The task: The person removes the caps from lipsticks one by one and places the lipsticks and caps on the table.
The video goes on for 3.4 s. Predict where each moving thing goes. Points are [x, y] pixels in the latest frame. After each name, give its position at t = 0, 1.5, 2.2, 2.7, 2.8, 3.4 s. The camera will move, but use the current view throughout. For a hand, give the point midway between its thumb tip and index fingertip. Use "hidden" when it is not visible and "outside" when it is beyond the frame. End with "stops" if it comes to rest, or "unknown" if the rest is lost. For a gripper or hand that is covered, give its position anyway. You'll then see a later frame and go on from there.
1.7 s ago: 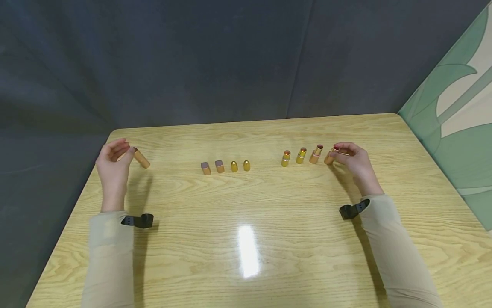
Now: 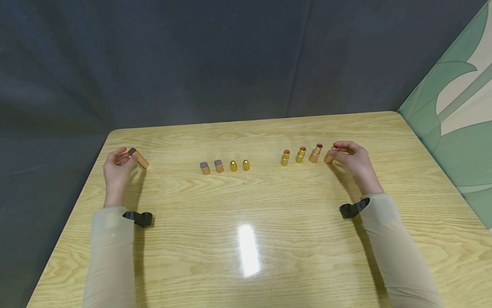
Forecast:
slim rose-gold lipstick body: [143, 163] [144, 162] [145, 163] [152, 160] [153, 158] [172, 154]
slim rose-gold lipstick cap with dark top: [135, 153] [135, 154] [136, 154] [141, 151] [143, 150] [162, 145]
left hand: [135, 151] [139, 152] [140, 151] [143, 148] [145, 147] [163, 142]

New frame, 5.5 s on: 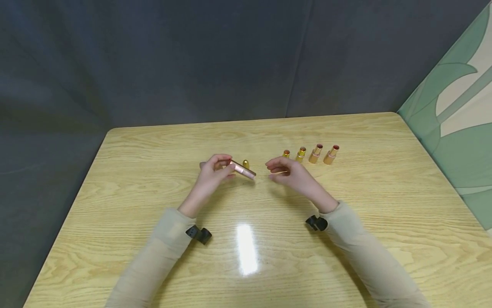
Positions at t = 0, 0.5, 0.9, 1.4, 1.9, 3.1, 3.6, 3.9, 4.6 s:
slim rose-gold lipstick body: [248, 174] [255, 177] [258, 178] [258, 178] [259, 176] stops
slim rose-gold lipstick cap with dark top: [236, 166] [243, 170] [247, 170] [249, 169] [251, 166] [251, 160] stops
left hand: [237, 162] [245, 165] [250, 165] [253, 164] [257, 164] [257, 158] stops
right hand: [274, 170] [266, 175] [263, 179] [262, 178] [262, 176] [262, 170] stops

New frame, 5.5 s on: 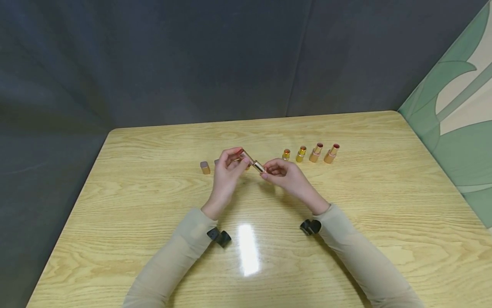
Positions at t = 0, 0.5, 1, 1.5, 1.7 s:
slim rose-gold lipstick body: [263, 171] [273, 163] [285, 153] [291, 149] [295, 148]
slim rose-gold lipstick cap with dark top: [247, 157] [238, 155] [229, 153] [220, 154] [215, 154]
left hand: [251, 154] [242, 153] [234, 151] [227, 152] [221, 151]
right hand: [268, 172] [278, 165] [291, 156] [296, 150] [299, 150]

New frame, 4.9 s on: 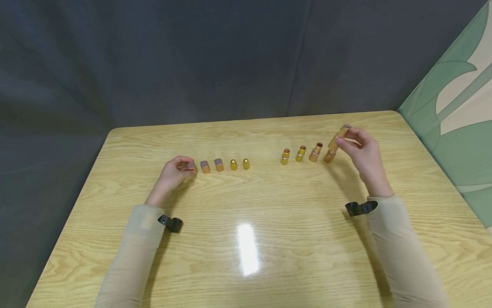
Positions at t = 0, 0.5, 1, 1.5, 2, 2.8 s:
slim rose-gold lipstick body: [339, 138] [348, 138] [353, 139] [353, 142] [352, 146] [349, 152]
right hand: [345, 136] [354, 135] [360, 135] [360, 141] [357, 145] [353, 148]

